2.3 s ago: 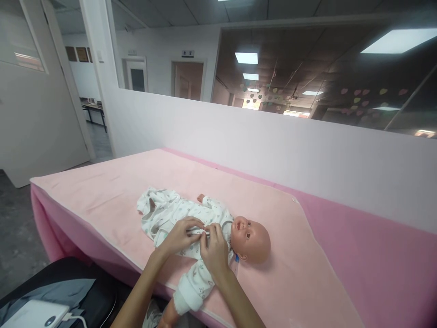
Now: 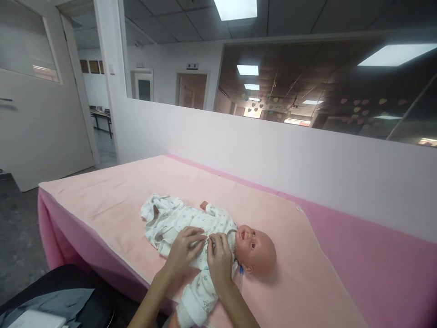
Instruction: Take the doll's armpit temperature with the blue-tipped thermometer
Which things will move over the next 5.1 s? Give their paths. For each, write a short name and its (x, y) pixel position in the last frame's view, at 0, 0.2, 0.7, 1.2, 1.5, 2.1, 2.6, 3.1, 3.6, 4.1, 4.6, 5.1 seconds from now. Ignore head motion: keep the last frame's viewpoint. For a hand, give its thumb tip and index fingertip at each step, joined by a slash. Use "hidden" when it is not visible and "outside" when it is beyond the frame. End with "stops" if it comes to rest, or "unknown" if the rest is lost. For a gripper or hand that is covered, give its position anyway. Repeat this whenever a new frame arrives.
blue-tipped thermometer: (242, 274) (242, 274) (242, 274) (242, 274) (242, 274) (242, 274) (242, 274) (242, 274) (242, 274) (242, 274) (242, 301) (259, 295)
left hand: (203, 240)/(208, 239) (202, 239)/(207, 238) (198, 242)/(201, 231) (188, 238)/(191, 232) (188, 237)/(192, 234) (189, 237)/(191, 235) (185, 236)/(190, 234) (185, 234)/(190, 234) (187, 235)/(190, 234) (179, 254)/(179, 231) (177, 254)/(180, 234) (174, 241)/(175, 224)
right hand: (212, 239)/(208, 239) (212, 239)/(208, 239) (213, 239)/(208, 234) (194, 234)/(193, 235) (196, 234)/(194, 236) (195, 234)/(194, 237) (195, 234)/(194, 238) (195, 234)/(193, 238) (198, 233)/(196, 232) (243, 312)/(241, 307) (255, 313)/(249, 316) (273, 283)/(270, 289)

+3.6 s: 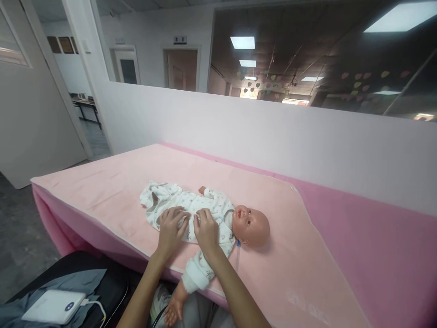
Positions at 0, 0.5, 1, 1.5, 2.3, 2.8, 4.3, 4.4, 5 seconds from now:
blue-tipped thermometer: (238, 255) (238, 255) (239, 262) (254, 259) (259, 207) (232, 215) (238, 259) (236, 257) (240, 255)
left hand: (187, 217)/(190, 215) (181, 234)/(179, 214) (179, 234)/(180, 217) (176, 223)/(175, 208) (175, 225)/(176, 210) (176, 225)/(176, 210) (183, 215)/(185, 206) (203, 214)/(206, 207) (219, 218)/(223, 218)
right hand: (197, 214)/(195, 213) (240, 276)/(239, 272) (251, 275)/(246, 278) (266, 251)/(264, 256) (268, 196)/(284, 218) (254, 200)/(271, 223) (245, 267)/(244, 277) stops

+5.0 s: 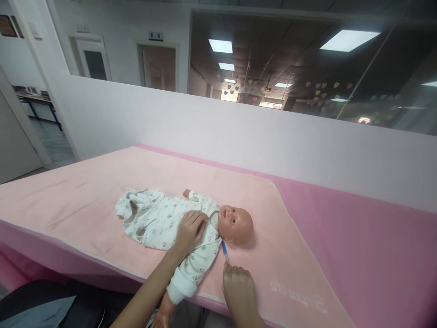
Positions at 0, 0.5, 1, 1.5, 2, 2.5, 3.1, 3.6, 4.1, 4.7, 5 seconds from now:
blue-tipped thermometer: (226, 254) (228, 252) (233, 261) stops
left hand: (204, 221)/(209, 220) (199, 221)/(203, 226) (203, 222)/(205, 217) (199, 220)/(202, 215) (198, 219)/(201, 215) (198, 222)/(203, 219) (199, 222)/(203, 219) (201, 221)/(205, 218) (202, 220)/(205, 218) (199, 222)/(203, 218) (191, 223)/(196, 220)
right hand: (231, 266)/(229, 273) (238, 261)/(238, 272) (209, 222)/(203, 217) (206, 222)/(204, 215) (206, 222)/(203, 219) (206, 223)/(202, 226) (208, 222)/(203, 222) (208, 220)/(205, 217) (208, 222)/(204, 218) (209, 223)/(204, 221) (210, 225)/(206, 221)

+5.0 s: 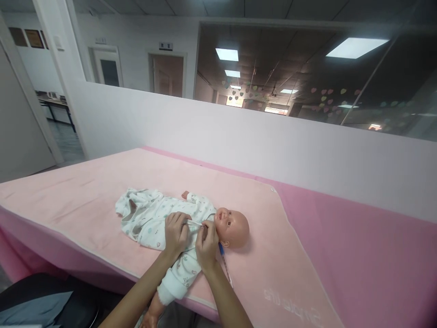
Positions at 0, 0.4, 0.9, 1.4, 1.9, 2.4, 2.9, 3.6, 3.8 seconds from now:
left hand: (186, 224)/(191, 222) (182, 224)/(190, 217) (183, 220)/(189, 214) (184, 224)/(187, 219) (183, 223)/(188, 220) (184, 224)/(185, 223) (182, 222)/(181, 218) (164, 224)/(167, 223) (166, 220)/(171, 217)

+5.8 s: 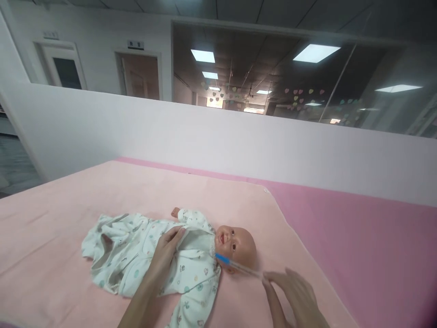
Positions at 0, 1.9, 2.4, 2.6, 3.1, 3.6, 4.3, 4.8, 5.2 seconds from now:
white patterned baby onesie: (159, 260) (170, 263) stops
left hand: (184, 228)/(189, 229) (198, 214)/(191, 225) stops
right hand: (262, 276)/(258, 271) (245, 223)/(232, 232) (263, 224)/(256, 220) (256, 223)/(246, 221) (259, 222)/(250, 218) (255, 223)/(246, 222) (249, 223)/(239, 225) (254, 223)/(242, 224) (252, 223)/(243, 224)

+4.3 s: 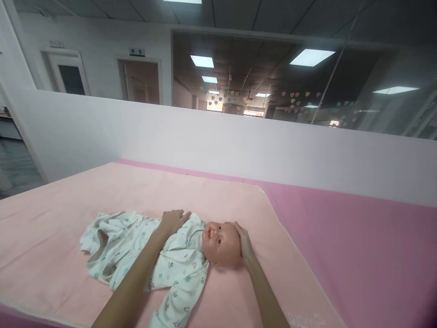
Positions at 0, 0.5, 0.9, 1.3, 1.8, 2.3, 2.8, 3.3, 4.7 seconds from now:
left hand: (190, 213)/(184, 221) (190, 214)/(185, 220) (190, 213)/(184, 221) (190, 213)/(184, 221) (190, 213)/(184, 221) (190, 212)/(184, 221) (190, 213)/(184, 221) (190, 219)/(190, 214) (176, 226)/(181, 227)
right hand: (238, 219)/(229, 222) (242, 219)/(232, 220) (240, 219)/(232, 221) (237, 221)/(231, 223) (236, 221)/(230, 223) (237, 221)/(230, 222) (237, 219)/(224, 226) (234, 221)/(224, 229) (185, 236)/(183, 239)

